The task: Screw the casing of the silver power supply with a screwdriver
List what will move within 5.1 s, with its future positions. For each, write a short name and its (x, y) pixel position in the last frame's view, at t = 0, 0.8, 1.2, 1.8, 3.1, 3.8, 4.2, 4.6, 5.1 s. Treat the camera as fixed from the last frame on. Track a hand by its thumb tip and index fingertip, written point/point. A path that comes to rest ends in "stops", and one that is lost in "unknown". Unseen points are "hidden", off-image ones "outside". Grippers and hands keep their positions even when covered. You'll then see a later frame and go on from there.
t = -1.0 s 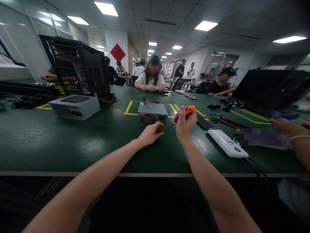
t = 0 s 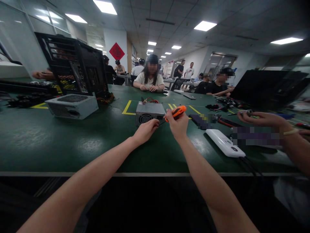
orange and black screwdriver: (174, 114) (170, 126) (164, 137) (162, 136) (163, 132) (157, 128) (157, 129) (160, 132) (158, 131)
left hand: (156, 128)/(159, 124) (151, 123)/(152, 122) (153, 126)/(154, 124) (152, 123)/(156, 119) (163, 131)/(161, 142) (152, 116)/(153, 116) (146, 116)/(147, 112) (146, 115)/(145, 114) (144, 114)/(144, 115)
right hand: (168, 111)/(169, 115) (163, 123)/(163, 122) (161, 134)/(159, 133) (159, 133)/(157, 131) (159, 130)/(158, 128) (157, 135)/(153, 133) (156, 139)/(153, 135) (161, 137)/(159, 132) (158, 140)/(154, 136)

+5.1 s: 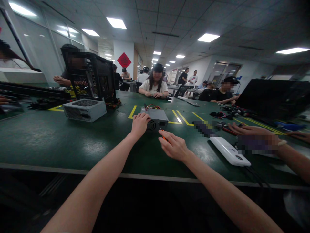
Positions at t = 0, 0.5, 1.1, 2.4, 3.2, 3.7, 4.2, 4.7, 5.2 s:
left hand: (150, 120)/(150, 120) (148, 118)/(149, 119) (154, 124)/(157, 116) stops
right hand: (163, 144)/(159, 140) (163, 140)/(161, 137) (164, 139)/(162, 135) (164, 138)/(162, 134) (164, 138)/(161, 133) (165, 136)/(164, 131) (163, 138)/(160, 133) stops

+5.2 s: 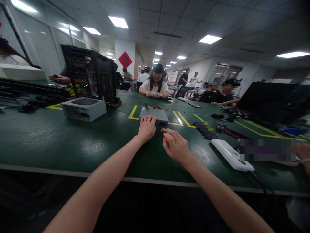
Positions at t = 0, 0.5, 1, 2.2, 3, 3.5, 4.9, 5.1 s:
orange and black screwdriver: (164, 135) (164, 132) (163, 132) (163, 136) (163, 135) (164, 135) (162, 143) (163, 144)
right hand: (165, 140)/(164, 135) (164, 141)/(163, 136) (165, 141)/(164, 136) (162, 146)/(158, 139) (163, 143)/(159, 138) (165, 143)/(162, 140) (161, 135)/(159, 137) (164, 135)/(159, 137)

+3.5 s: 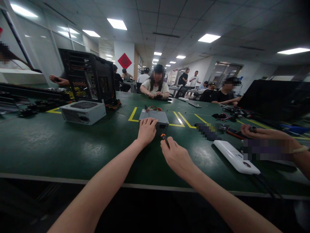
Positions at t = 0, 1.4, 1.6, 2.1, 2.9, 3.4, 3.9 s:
orange and black screwdriver: (164, 138) (162, 146) (164, 148) (165, 147) (164, 147) (164, 148) (161, 147)
right hand: (166, 147)/(162, 144) (161, 138)/(159, 140) (164, 138)/(159, 140) (162, 137)/(162, 140) (162, 138)/(161, 140) (162, 139)/(162, 140) (161, 139)/(157, 140)

